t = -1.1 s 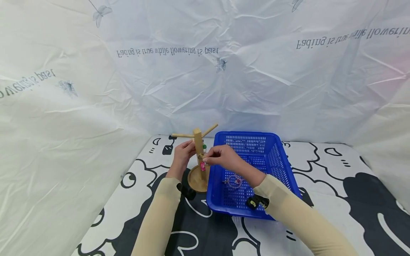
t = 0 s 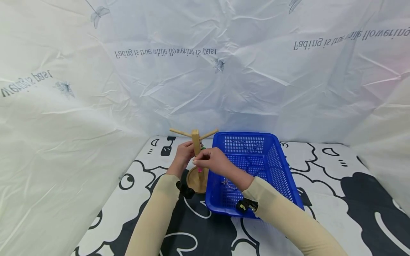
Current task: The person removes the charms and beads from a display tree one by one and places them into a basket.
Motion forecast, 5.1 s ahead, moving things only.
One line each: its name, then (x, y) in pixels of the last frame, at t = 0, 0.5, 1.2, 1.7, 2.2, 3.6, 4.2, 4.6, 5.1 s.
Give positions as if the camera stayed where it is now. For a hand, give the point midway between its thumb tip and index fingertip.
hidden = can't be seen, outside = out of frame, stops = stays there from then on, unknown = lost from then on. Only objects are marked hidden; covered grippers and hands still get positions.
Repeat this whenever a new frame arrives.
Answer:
left hand: (200, 143) (188, 141) (178, 130) stops
right hand: (194, 164) (193, 164) (193, 164) (194, 164) (194, 164) (202, 158) stops

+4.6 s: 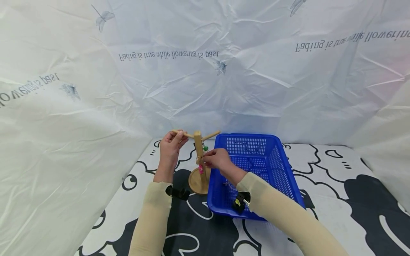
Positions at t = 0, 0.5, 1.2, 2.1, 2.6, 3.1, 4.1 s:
pink charm keychain: (201, 168) (199, 167) (201, 170) (200, 172) (201, 173) (202, 175) (215, 167)
right hand: (203, 158) (203, 159) (202, 161) (201, 163) (200, 165) (200, 166) (218, 157)

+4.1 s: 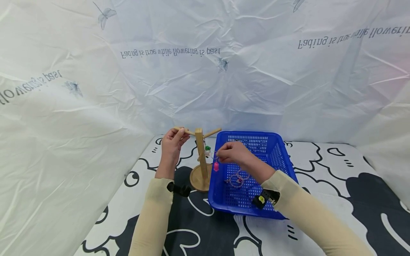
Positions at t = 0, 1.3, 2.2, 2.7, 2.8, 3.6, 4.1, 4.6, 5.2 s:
pink charm keychain: (217, 165) (230, 175) (234, 175) (235, 174) (236, 173) (237, 172) (239, 167) stops
right hand: (219, 155) (234, 169) (238, 168) (243, 167) (244, 167) (249, 170) stops

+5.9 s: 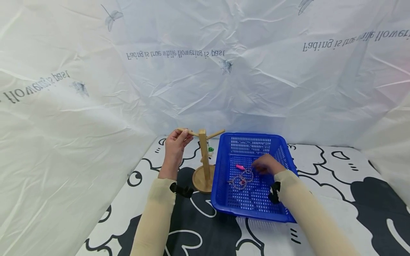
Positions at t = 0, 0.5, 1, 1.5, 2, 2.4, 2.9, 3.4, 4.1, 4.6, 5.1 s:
left hand: (188, 130) (188, 130) (188, 130) (188, 130) (188, 130) (188, 129) (191, 125) (196, 123) (204, 122) (202, 122) (185, 126)
right hand: (255, 168) (251, 149) (237, 138) (227, 131) (223, 131) (222, 133) (219, 139) (211, 146) (199, 149) stops

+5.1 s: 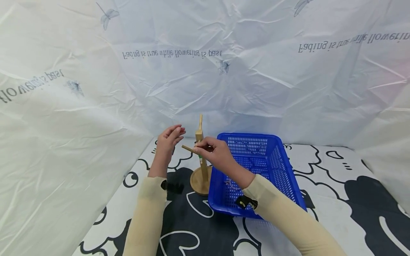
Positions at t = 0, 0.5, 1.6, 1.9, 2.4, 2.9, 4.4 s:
left hand: (182, 126) (184, 139) (191, 147) stops
right hand: (196, 150) (195, 150) (196, 149) (196, 148) (203, 141) (204, 145) (202, 145)

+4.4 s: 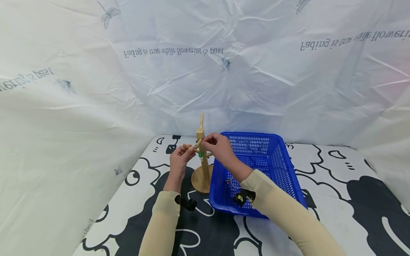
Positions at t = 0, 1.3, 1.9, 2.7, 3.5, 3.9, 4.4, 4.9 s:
green and white charm keychain: (201, 154) (196, 157) (197, 159) (227, 172) (230, 184) (233, 189) (237, 189) (237, 189)
right hand: (203, 143) (201, 145) (200, 148) (229, 161) (234, 175) (239, 179) (247, 180) (251, 181)

